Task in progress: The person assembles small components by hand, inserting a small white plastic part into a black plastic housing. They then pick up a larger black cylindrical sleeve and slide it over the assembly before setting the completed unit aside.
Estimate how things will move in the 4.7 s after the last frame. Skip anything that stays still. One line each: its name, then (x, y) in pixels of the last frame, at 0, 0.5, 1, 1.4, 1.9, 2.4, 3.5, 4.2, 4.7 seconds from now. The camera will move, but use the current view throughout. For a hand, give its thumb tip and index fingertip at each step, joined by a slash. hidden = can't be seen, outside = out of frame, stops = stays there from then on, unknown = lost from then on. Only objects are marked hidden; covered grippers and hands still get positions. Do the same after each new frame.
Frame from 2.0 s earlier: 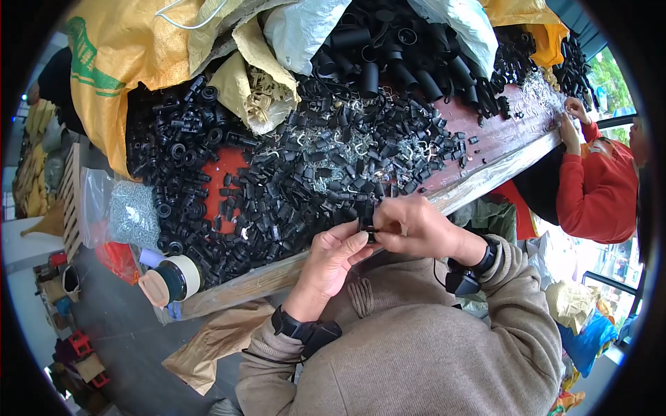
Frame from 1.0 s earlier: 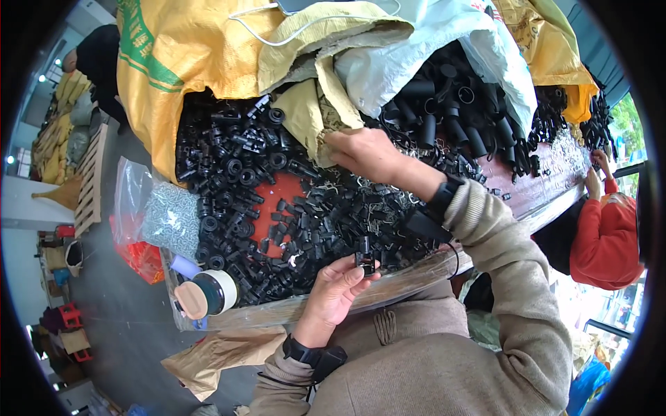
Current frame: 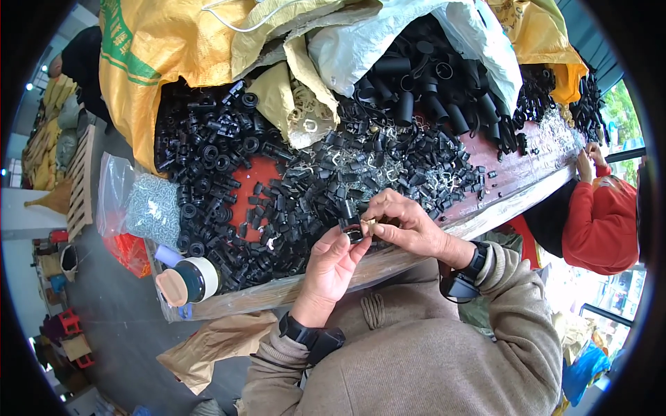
black plastic housing: (351, 223) (362, 233) (362, 232) (349, 229) (339, 226) (332, 221) (358, 231) (369, 244) (355, 241)
off-white plastic ring insert: (367, 226) (385, 230) (365, 245) (349, 240) (342, 233) (334, 229) (358, 236) (367, 244) (357, 247)
small black plastic button: hidden hidden hidden hidden hidden hidden (369, 235) (375, 247) hidden
left hand: (343, 237)/(354, 221) (356, 249)/(363, 233) (357, 253)/(361, 235) (342, 243)/(353, 236) (332, 239)/(341, 231) (325, 234)/(333, 224) (355, 244)/(358, 232) (363, 253)/(369, 241) (346, 243)/(361, 247)
right hand: (374, 228)/(370, 223) (390, 227)/(390, 226) (369, 243)/(372, 233) (361, 202)/(362, 195) (369, 207)/(368, 199) (351, 200)/(347, 191) (369, 241)/(366, 225) (372, 259)/(374, 238) (427, 129)/(438, 108)

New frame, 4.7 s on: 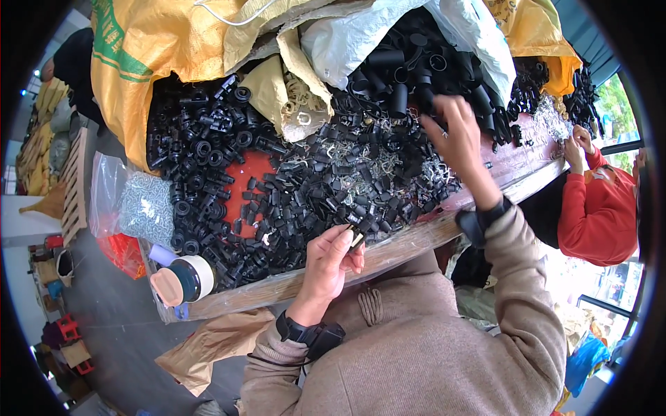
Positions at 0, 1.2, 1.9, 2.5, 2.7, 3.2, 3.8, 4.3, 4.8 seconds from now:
black plastic housing: (355, 233) (356, 238) (366, 247) (373, 249) (376, 253) hidden hidden hidden hidden
off-white plastic ring insert: (357, 239) (358, 237) (367, 246) (373, 249) hidden hidden hidden hidden hidden
black cylindrical sleeve: hidden (450, 189) (392, 248) (397, 248) (395, 257) (398, 262) (394, 273) (389, 274) (399, 280)
left hand: (345, 235)/(360, 239) (363, 240)/(364, 232) (370, 248)/(372, 238) (379, 251)/(378, 242) (382, 254)/(382, 244) (376, 247)/(367, 222) (361, 205)/(365, 190) (353, 208)/(372, 192) (381, 216)/(391, 196)
right hand: (426, 120)/(436, 100) (458, 169)/(437, 175) (393, 230)/(386, 241) (394, 228)/(387, 231) (393, 232)/(383, 235) (413, 304)/(361, 243) (418, 310)/(366, 261) (407, 311)/(365, 258) (409, 321)/(380, 265)

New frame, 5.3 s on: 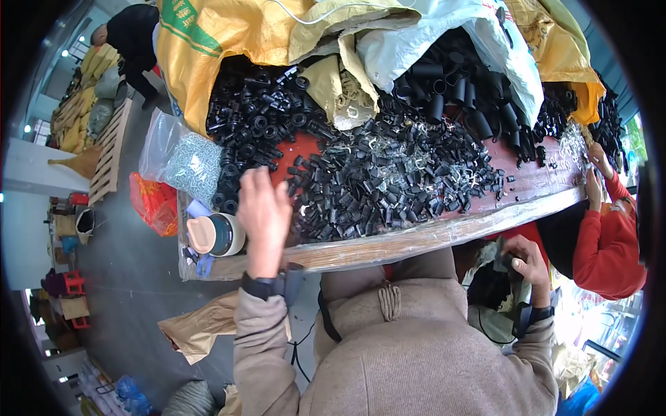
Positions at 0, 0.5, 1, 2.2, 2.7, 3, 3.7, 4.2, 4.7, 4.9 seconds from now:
black plastic housing: hidden (263, 176) (343, 211) (373, 221) (374, 198) (377, 192) (381, 192) (383, 193) (375, 195) (375, 194)
left hand: (282, 183)/(266, 171) (269, 179)/(256, 163) (337, 200)/(353, 186) (393, 215)/(387, 213) (391, 196)/(389, 202) (394, 190)/(393, 195) unknown
right hand: (522, 269)/(508, 255) (474, 227)/(474, 222) (415, 188)/(420, 188) (405, 212)/(404, 210) (406, 205)/(403, 198) (410, 198)/(406, 207) (407, 192)/(408, 197) (409, 198)/(409, 206) (409, 188)/(406, 194) (409, 182)/(410, 179)

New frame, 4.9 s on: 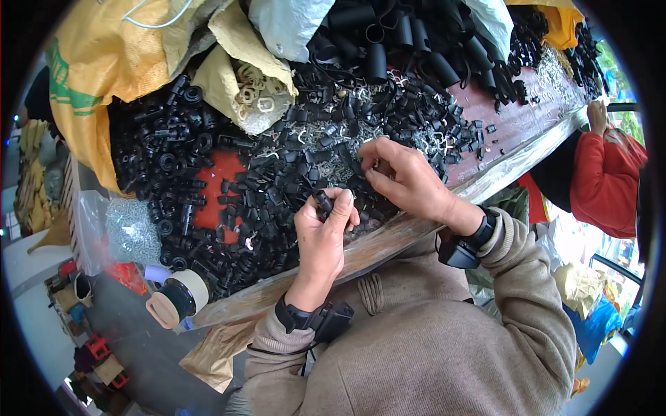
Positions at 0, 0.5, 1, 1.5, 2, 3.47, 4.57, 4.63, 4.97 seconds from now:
black plastic housing: (325, 205) (343, 219) (366, 210) (381, 232) (379, 216) (369, 205) (360, 202) (360, 206) (354, 208)
small metal spring: (366, 204) (379, 233) hidden hidden hidden hidden hidden hidden hidden
U-shaped metal clip: hidden hidden (384, 197) (411, 188) (435, 181) (383, 210) (377, 198) (376, 200) (372, 210)
left hand: (349, 193)/(351, 198) (364, 210)/(370, 212) (349, 204)/(364, 193) (377, 235)/(390, 223) (369, 223)/(382, 211) (362, 219)/(371, 198) (350, 218)/(359, 199) (350, 220)/(359, 201) (340, 220)/(357, 201)
right hand: (365, 176)/(367, 168) (381, 224)/(381, 216) (386, 224)/(385, 218) (396, 246)/(396, 241) (417, 179)/(421, 172) (385, 197)/(387, 208) (386, 198)/(386, 198) (385, 201)/(386, 200) (378, 206)/(378, 208)

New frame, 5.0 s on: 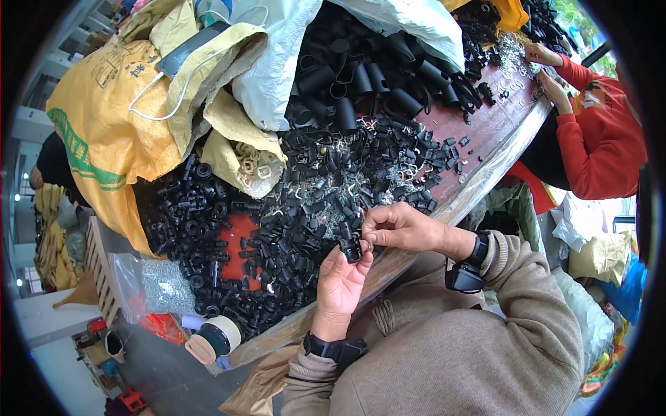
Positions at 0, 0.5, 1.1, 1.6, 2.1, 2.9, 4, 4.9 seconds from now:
black plastic housing: (350, 244) (359, 247) (355, 244) (354, 241) (370, 253) (361, 249) (273, 170) (307, 216)
U-shaped metal clip: (364, 243) (370, 249) (372, 242) (377, 229) hidden hidden hidden hidden
left hand: (338, 256)/(352, 238) (346, 258)/(357, 242) (345, 259)/(355, 240) (348, 254)/(352, 240) (363, 263)/(368, 250) (359, 265)/(364, 256) (278, 176)/(268, 171) (266, 188)/(253, 181)
right hand: (368, 239)/(370, 241) (378, 242)/(384, 245) (375, 242)/(378, 240) (378, 234)/(385, 234) (383, 256)/(386, 253) (378, 261)/(379, 250) (372, 188)/(369, 172) (403, 203)/(399, 187)

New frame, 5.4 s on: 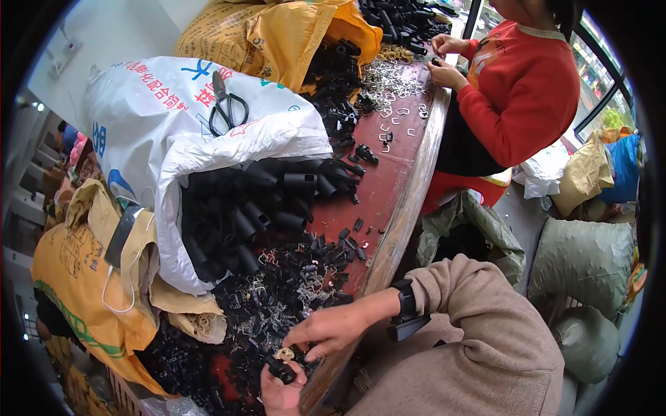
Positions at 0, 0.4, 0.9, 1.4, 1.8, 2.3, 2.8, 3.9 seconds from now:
black plastic housing: (281, 369) (284, 382) (288, 359) (292, 358) (301, 353) (310, 363) (312, 355) (303, 356)
off-white plastic ring insert: (284, 355) (293, 365) (304, 349) (314, 352) (321, 354) (312, 370) (317, 362) (306, 362)
left hand: (274, 378)/(278, 357) (280, 392)/(289, 365) (290, 371)/(292, 355) (293, 366)/(296, 353) (297, 363)/(301, 352) (308, 373)/(311, 359) (311, 363)/(317, 357) (301, 365)/(309, 358)
right hand: (310, 359)/(287, 349) (304, 374)/(285, 364) (310, 357)/(306, 349) (325, 357)/(313, 346) (327, 357)/(322, 349) (310, 367)/(315, 361) (308, 360)/(316, 353) (324, 309)/(317, 301)

